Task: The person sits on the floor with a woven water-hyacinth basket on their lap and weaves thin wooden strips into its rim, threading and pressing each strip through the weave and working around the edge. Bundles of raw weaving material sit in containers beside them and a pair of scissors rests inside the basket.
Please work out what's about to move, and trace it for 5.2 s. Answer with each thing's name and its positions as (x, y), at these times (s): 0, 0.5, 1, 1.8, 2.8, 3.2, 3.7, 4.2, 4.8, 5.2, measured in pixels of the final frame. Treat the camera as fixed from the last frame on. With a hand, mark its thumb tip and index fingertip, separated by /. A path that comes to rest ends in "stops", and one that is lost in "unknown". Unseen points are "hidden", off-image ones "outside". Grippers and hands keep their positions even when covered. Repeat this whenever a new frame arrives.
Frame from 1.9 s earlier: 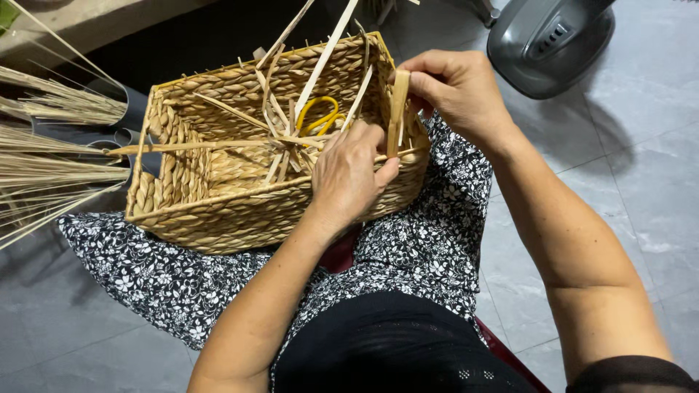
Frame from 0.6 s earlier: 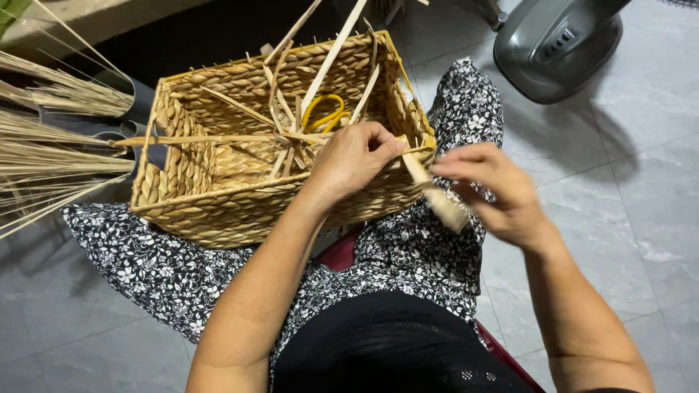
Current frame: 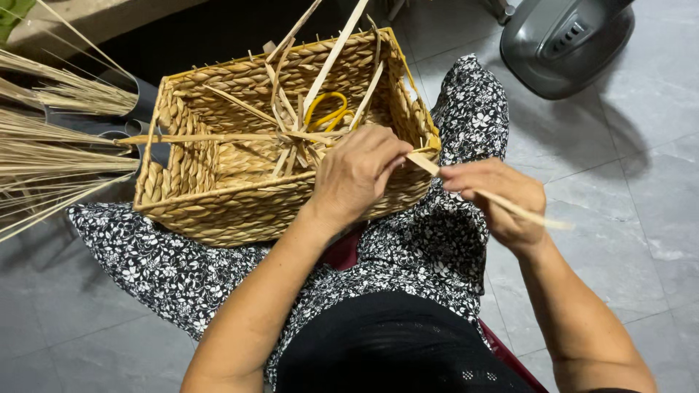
flat pale weaving strip: (481, 193) (394, 77) (415, 106) (410, 133) (448, 170) (470, 193) (398, 83) (418, 107) (416, 115) (416, 117)
left hand: (402, 159)/(403, 149) (410, 138)/(396, 147) (409, 155)/(393, 150) (407, 154)/(398, 144) (405, 139)/(391, 145) (419, 178)/(416, 150) (418, 139)/(410, 143) (414, 137)/(411, 143) (412, 142)/(402, 143) (413, 144)/(402, 142)
right hand: (465, 185)/(452, 182) (402, 59)/(390, 21) (422, 75)/(411, 76) (412, 117)/(402, 107) (450, 175)/(436, 173) (487, 198)/(471, 195) (409, 68)/(389, 46) (428, 86)/(420, 81) (420, 99)/(413, 95) (418, 106)/(410, 104)

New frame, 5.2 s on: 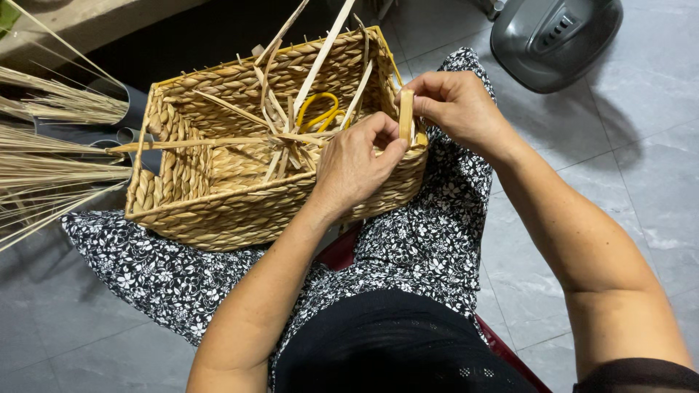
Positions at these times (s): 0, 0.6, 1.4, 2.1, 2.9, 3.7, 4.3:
flat pale weaving strip: (406, 115) (405, 126) (405, 121) (437, 185) (426, 134) (421, 122) (415, 128)
left hand: (404, 142)/(393, 141) (407, 158)/(393, 141) (400, 137)/(392, 143) (405, 133)/(394, 146) (409, 153)/(411, 142) (420, 159)/(403, 147) (419, 151)/(400, 140)
right hand: (407, 104)/(399, 102) (404, 117)/(399, 121) (423, 155)/(422, 148) (442, 172)/(432, 157) (442, 111)/(438, 100) (424, 101)/(411, 101) (405, 122)/(398, 126)

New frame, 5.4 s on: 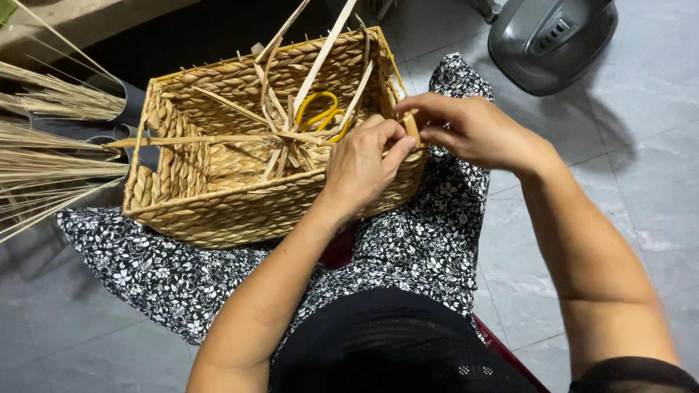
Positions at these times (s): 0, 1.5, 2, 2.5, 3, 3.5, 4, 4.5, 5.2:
woven water-hyacinth basket: (273, 143) (274, 142) (275, 142) (275, 141) (279, 138) (273, 140) (262, 142) (285, 169) (258, 177)
flat pale weaving strip: (412, 128) (449, 158) (448, 152) (459, 139) (458, 132) (460, 127) (425, 82) (366, 125) (268, 196)
left hand: (414, 140)/(399, 142) (416, 136)/(398, 144) (413, 152)/(407, 137) (415, 168)/(389, 155) (348, 180)/(332, 144) (310, 161)/(302, 160) (436, 126)/(420, 121) (325, 165)/(314, 184) (198, 259)/(193, 259)
right hand: (424, 131)/(407, 109) (468, 160)/(469, 160) (465, 149)/(450, 158) (487, 127)/(470, 138) (483, 120)/(466, 130) (483, 113)/(465, 122) (427, 74)/(416, 78) (346, 33)/(342, 44) (336, 190)/(347, 199)

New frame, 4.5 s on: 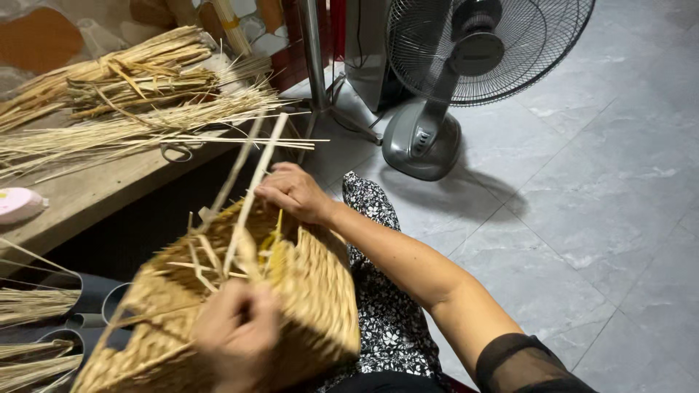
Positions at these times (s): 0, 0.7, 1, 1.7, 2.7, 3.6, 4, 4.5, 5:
woven water-hyacinth basket: (229, 303) (205, 317) (182, 329) (182, 325) (198, 317) (167, 337) (184, 324) (188, 323) (184, 328)
flat pale weaving strip: (290, 248) (217, 333) (174, 383) outside outside outside outside outside outside
left hand: (259, 288)/(254, 307) outside outside outside outside outside outside outside outside
right hand: (257, 192)/(258, 199) (275, 307)/(286, 311) (266, 308)/(263, 307) (164, 386)/(153, 381) outside outside outside outside outside

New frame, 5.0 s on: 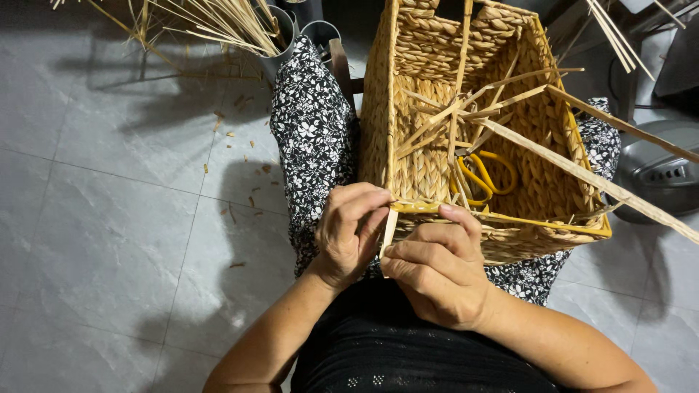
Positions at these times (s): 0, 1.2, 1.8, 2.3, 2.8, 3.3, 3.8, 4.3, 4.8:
flat pale weaving strip: (389, 234) (390, 187) (388, 187) (395, 197) (401, 219) (409, 224) (413, 224) (404, 196) (396, 196)
small piece of yellow tape: (415, 207) (415, 207) (415, 207) (415, 207) (415, 207) (415, 207) (415, 207) (425, 198) (468, 217)
left hand: (387, 204)/(381, 192) (397, 207)/(384, 184) (396, 205)/(376, 190) (401, 211)/(401, 208) (405, 223)/(399, 213) (401, 206)/(405, 189) (406, 210)/(405, 196) (407, 197)/(400, 194) (401, 195)/(396, 196)
right hand: (393, 266)/(389, 263) (401, 178)/(393, 171) (401, 174)/(395, 171) (407, 189)/(406, 190) (408, 225)/(415, 210) (423, 239)/(422, 234) (420, 230)/(432, 225) (437, 202)/(448, 185) (478, 218)/(490, 218)

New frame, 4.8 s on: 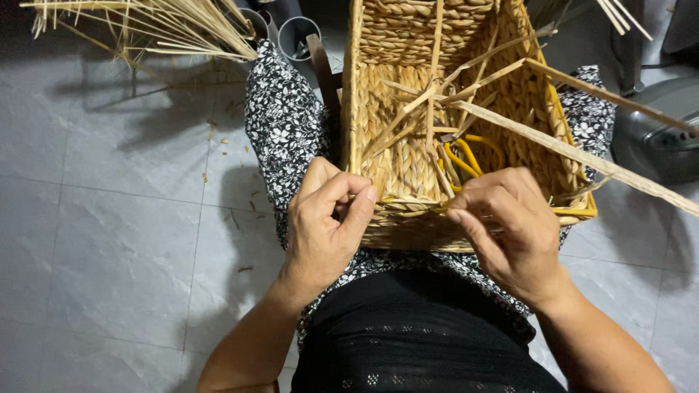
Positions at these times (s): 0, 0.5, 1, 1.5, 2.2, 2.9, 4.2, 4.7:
flat pale weaving strip: (369, 192) (363, 184) (378, 215) stops
small piece of yellow tape: (448, 205) (508, 191) (434, 269) (343, 222) (384, 245) (211, 161) (194, 141) hidden
left hand: (370, 191)/(366, 193) (370, 197)/(362, 174) (424, 260)/(422, 254) (336, 222)/(341, 210) (385, 241)/(384, 227) (234, 169)/(227, 164) (183, 130)/(184, 123) (179, 101)/(164, 86)
right hand: (454, 207)/(466, 206) (529, 189)/(525, 180) (452, 266)/(448, 255) (441, 245)/(436, 234) (403, 248)/(403, 236) (362, 362)/(337, 358) (377, 389)/(365, 375) (331, 368)/(327, 354)

